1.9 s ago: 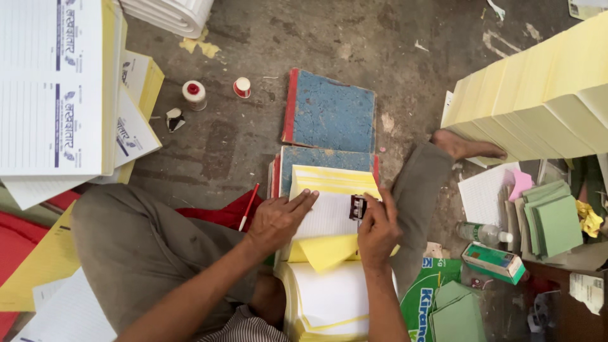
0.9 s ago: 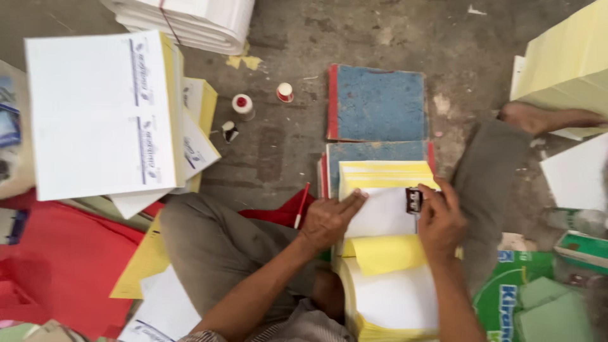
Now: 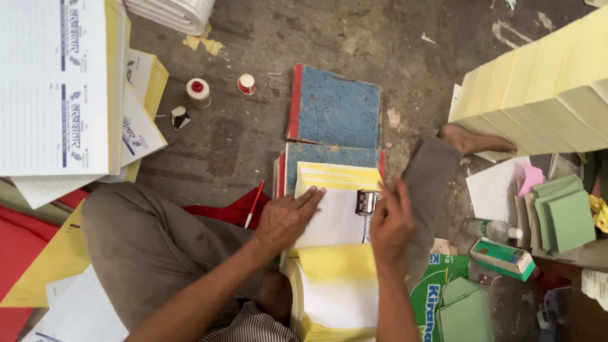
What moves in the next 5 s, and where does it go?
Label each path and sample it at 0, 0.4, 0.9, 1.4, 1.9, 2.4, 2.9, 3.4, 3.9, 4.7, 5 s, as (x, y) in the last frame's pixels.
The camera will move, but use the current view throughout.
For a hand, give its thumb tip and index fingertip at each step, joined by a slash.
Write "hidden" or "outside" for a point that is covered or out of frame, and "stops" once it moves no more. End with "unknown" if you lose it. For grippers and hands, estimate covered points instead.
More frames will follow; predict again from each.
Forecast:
metal numbering stamp: (369, 202) (376, 201) (376, 203) (374, 203) (373, 208) (371, 205) (369, 209) (370, 205) (370, 207) (382, 194) (370, 206)
left hand: (316, 210)/(320, 191) (331, 257)/(341, 236) (327, 247)/(337, 227) (325, 251)/(337, 233) (321, 231)/(333, 214) (326, 242)/(334, 216) (320, 234)/(326, 211) (321, 228)/(329, 211) (319, 211)/(327, 195) (327, 259)/(345, 247) (312, 206)/(328, 191)
right hand: (385, 194)/(384, 176) (397, 194)/(394, 181) (395, 197)/(392, 183) (391, 195)/(390, 180) (390, 199)/(387, 185) (386, 194)/(383, 180) (385, 199)/(379, 186) (384, 195)/(380, 180) (387, 199)/(382, 183) (406, 195)/(402, 182) (383, 199)/(378, 187)

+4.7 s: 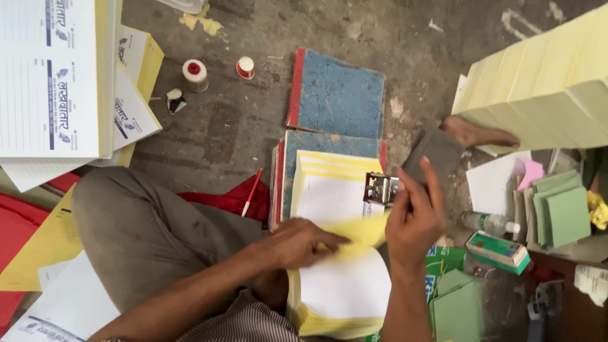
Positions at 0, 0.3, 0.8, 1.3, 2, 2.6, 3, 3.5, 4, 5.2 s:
metal numbering stamp: (381, 189) (369, 201) (371, 201) (393, 195) (373, 195) (369, 203) (374, 197) stops
left hand: (324, 254)/(343, 242) (310, 200)/(327, 185) (306, 202)/(323, 188) (329, 281)/(346, 275) (333, 274)/(348, 252) (311, 214)/(324, 195) (327, 264)/(339, 245) (325, 245)/(336, 220) (326, 251)/(336, 227) (311, 204)/(325, 193)
right hand: (406, 191)/(402, 178) (382, 195)/(378, 182) (386, 196)/(381, 180) (416, 184)/(414, 172) (397, 195)/(394, 179) (386, 194)/(384, 179) (396, 194)/(394, 178) (391, 196)/(388, 182) stops

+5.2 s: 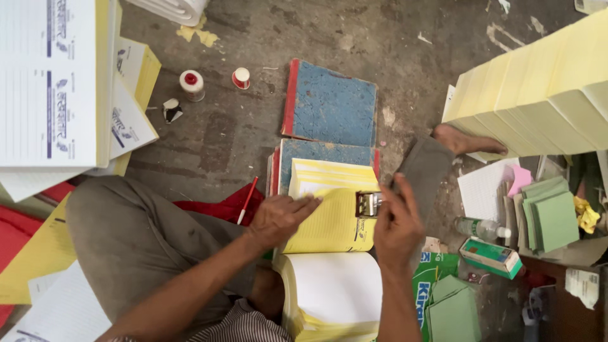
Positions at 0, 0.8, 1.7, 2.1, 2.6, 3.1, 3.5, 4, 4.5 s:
left hand: (308, 207)/(321, 196) (314, 217)/(322, 198) (325, 263)/(333, 243) (322, 263)/(338, 248) (321, 271)/(346, 255) (327, 275)/(345, 255) (316, 238)/(336, 226) (323, 249)/(340, 239) (315, 245)/(338, 236)
right hand: (386, 202)/(382, 188) (380, 196)/(377, 182) (388, 197)/(383, 183) (397, 202)/(393, 189) (396, 199)/(391, 186) (395, 202)/(390, 188) (401, 202)/(396, 188) stops

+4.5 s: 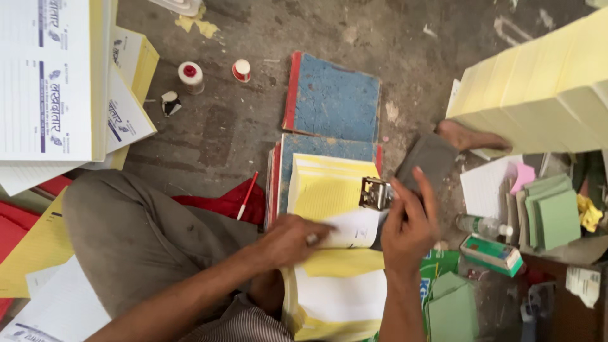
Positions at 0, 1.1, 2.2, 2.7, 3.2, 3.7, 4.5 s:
metal numbering stamp: (376, 194) (368, 202) (361, 203) stops
left hand: (314, 242)/(337, 233) (316, 242)/(332, 216) (300, 202)/(317, 187) (303, 200)/(322, 185) (301, 201)/(319, 187) (303, 201)/(319, 186) (316, 224)/(325, 199)
right hand: (403, 201)/(398, 186) (384, 195)/(381, 180) (377, 196)/(372, 181) stops

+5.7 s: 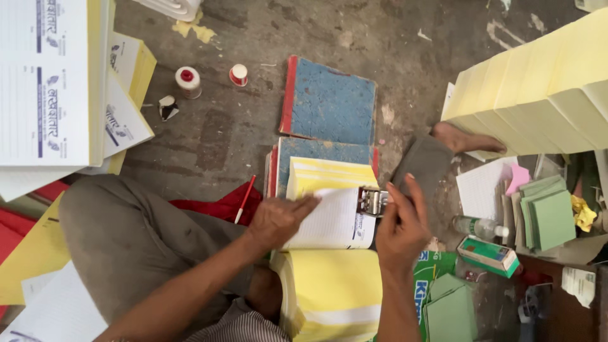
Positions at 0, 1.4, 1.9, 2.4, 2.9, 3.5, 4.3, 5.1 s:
metal numbering stamp: (373, 201) (364, 206) (366, 207) (370, 204) (372, 206) (395, 205) (366, 214) (431, 236)
left hand: (305, 210)/(317, 198) (298, 208)/(317, 193) (300, 210)/(318, 195) (301, 207)/(321, 193) (300, 210)/(319, 199) (304, 217)/(316, 209) (308, 212)/(318, 206) (312, 201)/(310, 179)
right hand: (393, 204)/(388, 189) (381, 202)/(376, 190) (384, 206)/(378, 194) (388, 204)/(382, 191) (391, 209)/(387, 196) (419, 201)/(419, 188) (385, 213)/(386, 202) (448, 241)/(454, 234)

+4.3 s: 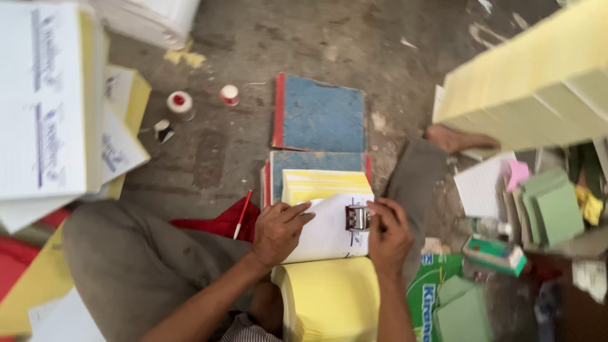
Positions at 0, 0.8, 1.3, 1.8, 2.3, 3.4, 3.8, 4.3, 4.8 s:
metal numbering stamp: (358, 218) (423, 234) (431, 235) (372, 208) (354, 209) (355, 206) (362, 200) stops
pad of yellow and white printed sheets: (326, 258) (337, 257) (340, 256) (329, 258) (324, 259) (326, 257) stops
left hand: (302, 220)/(310, 214) (306, 209)/(301, 188) (310, 214)/(309, 198) (318, 248)/(323, 229) (291, 217)/(302, 202) (319, 265)/(331, 246) (314, 255)/(332, 244) (319, 260)/(330, 251) (313, 270)/(329, 253)
right hand: (377, 214)/(376, 203) (441, 237)/(445, 229) (451, 240)/(455, 232) (388, 196)/(387, 188) (365, 201)/(362, 191) (371, 198)/(368, 182) (382, 200)/(379, 187) stops

